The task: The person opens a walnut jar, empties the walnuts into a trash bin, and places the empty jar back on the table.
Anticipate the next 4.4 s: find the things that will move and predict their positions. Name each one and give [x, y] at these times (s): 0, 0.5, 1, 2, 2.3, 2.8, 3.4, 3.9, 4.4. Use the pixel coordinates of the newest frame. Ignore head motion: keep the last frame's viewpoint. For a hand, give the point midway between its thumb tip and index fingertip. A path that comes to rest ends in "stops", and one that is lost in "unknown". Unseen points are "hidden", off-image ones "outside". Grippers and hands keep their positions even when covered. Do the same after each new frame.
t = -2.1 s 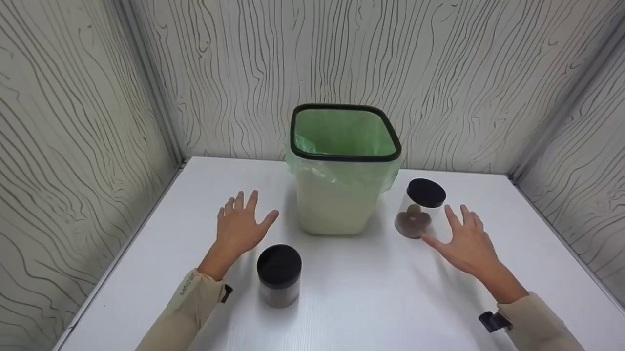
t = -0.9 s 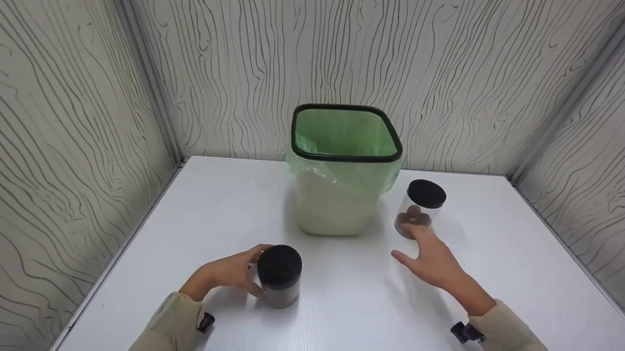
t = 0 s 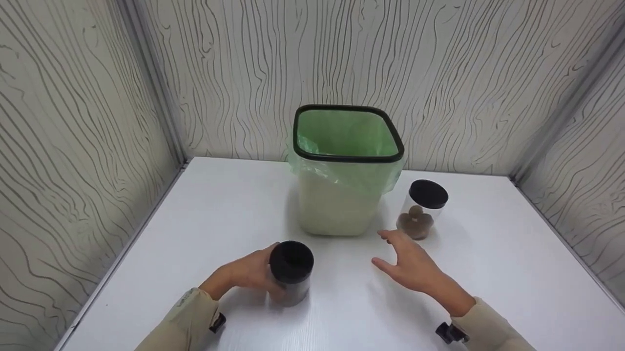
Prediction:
clear plastic jar: [290, 287] [298, 274] [316, 265] [334, 259] [335, 255] [340, 252] [340, 253] [339, 260] [337, 262]
black round jar lid: [291, 260] [312, 257] [330, 252] [351, 244] [353, 240] [357, 238] [359, 239] [358, 246] [357, 251]
bunch of walnuts: hidden hidden [311, 268] [330, 264] [332, 260] [338, 257] [338, 258] [335, 265] [332, 268]
left hand: [298, 281] [315, 277] [331, 271] [347, 267] [349, 263] [352, 260] [355, 264] [355, 271] [351, 274]
right hand: [384, 255] [371, 257] [359, 254] [358, 253] [357, 248] [358, 242] [357, 246] [357, 254] [356, 256]

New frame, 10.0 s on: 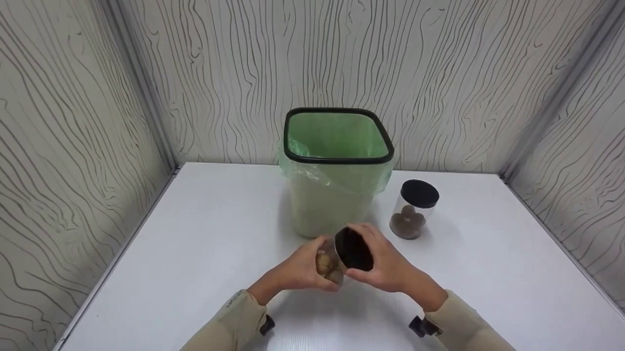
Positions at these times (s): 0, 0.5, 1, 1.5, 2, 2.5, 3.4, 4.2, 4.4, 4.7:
clear plastic jar: [332, 260] [332, 252] [332, 255] [332, 258] [333, 263] [334, 260] [316, 245] [310, 239] stops
black round jar lid: [355, 250] [352, 240] [353, 241] [354, 244] [353, 249] [358, 244] [389, 240] [393, 255] [393, 257] [392, 260]
bunch of walnuts: [328, 266] [328, 258] [329, 261] [327, 264] [326, 268] [324, 267] [309, 255] [303, 249] stops
left hand: [347, 271] [346, 263] [347, 265] [345, 268] [345, 273] [340, 270] [320, 257] [313, 251] stops
right hand: [353, 257] [357, 247] [355, 250] [355, 254] [356, 260] [360, 252] [393, 248] [400, 261] [400, 262] [399, 266]

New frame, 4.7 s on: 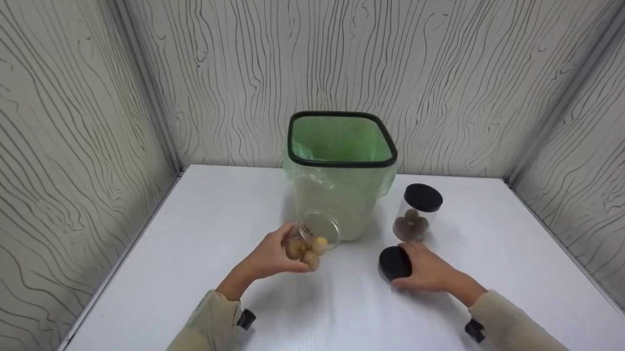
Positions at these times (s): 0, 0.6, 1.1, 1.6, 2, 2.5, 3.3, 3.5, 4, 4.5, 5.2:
clear plastic jar: [312, 241] [314, 240] [313, 239] [307, 228] [297, 215] [284, 196] [272, 171] [269, 166] [269, 149] [271, 137] [277, 129]
bunch of walnuts: [306, 252] [307, 250] [306, 249] [301, 238] [292, 226] [279, 206] [266, 181] [263, 176] [262, 159] [260, 146] [271, 140]
left hand: [316, 253] [317, 253] [317, 251] [312, 242] [303, 229] [290, 210] [277, 184] [275, 178] [274, 164] [272, 152] [279, 143]
right hand: [402, 270] [402, 277] [403, 277] [403, 265] [406, 236] [410, 197] [400, 163] [398, 158] [394, 154] [394, 154] unknown

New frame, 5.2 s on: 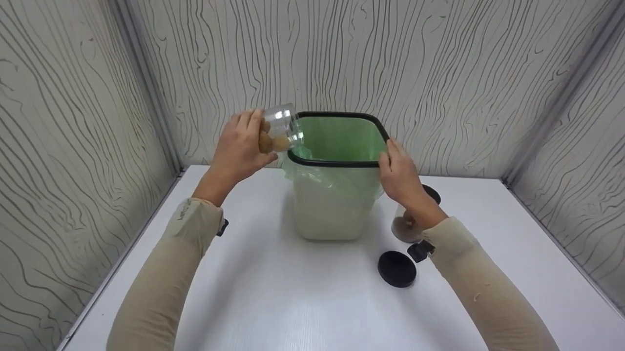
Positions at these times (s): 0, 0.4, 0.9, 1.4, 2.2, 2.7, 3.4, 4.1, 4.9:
clear plastic jar: [276, 129] [279, 124] [286, 118] [297, 118] [300, 121] [297, 114] [287, 117] [255, 134] [248, 174]
bunch of walnuts: [270, 139] [278, 135] [285, 131] [301, 132] hidden hidden hidden hidden hidden
left hand: [278, 142] [281, 135] [286, 129] [293, 124] [293, 121] [294, 122] [288, 128] [260, 149] [255, 188]

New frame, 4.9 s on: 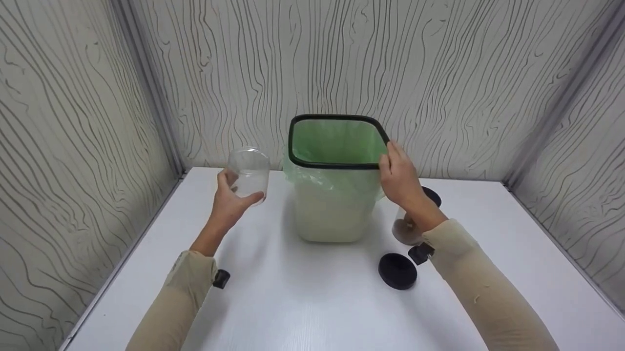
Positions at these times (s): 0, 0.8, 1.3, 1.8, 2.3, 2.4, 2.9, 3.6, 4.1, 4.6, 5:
clear plastic jar: [249, 175] [252, 206] [256, 219] [257, 228] stops
left hand: [256, 189] [260, 218] [264, 231] [264, 238] [263, 240] [262, 240] [261, 242] [258, 235] [257, 219] [274, 220] [292, 231]
right hand: [393, 156] [393, 156] [393, 156] [393, 156] [393, 156] [393, 156] [393, 156] [391, 155] [408, 162] [421, 192] [435, 203]

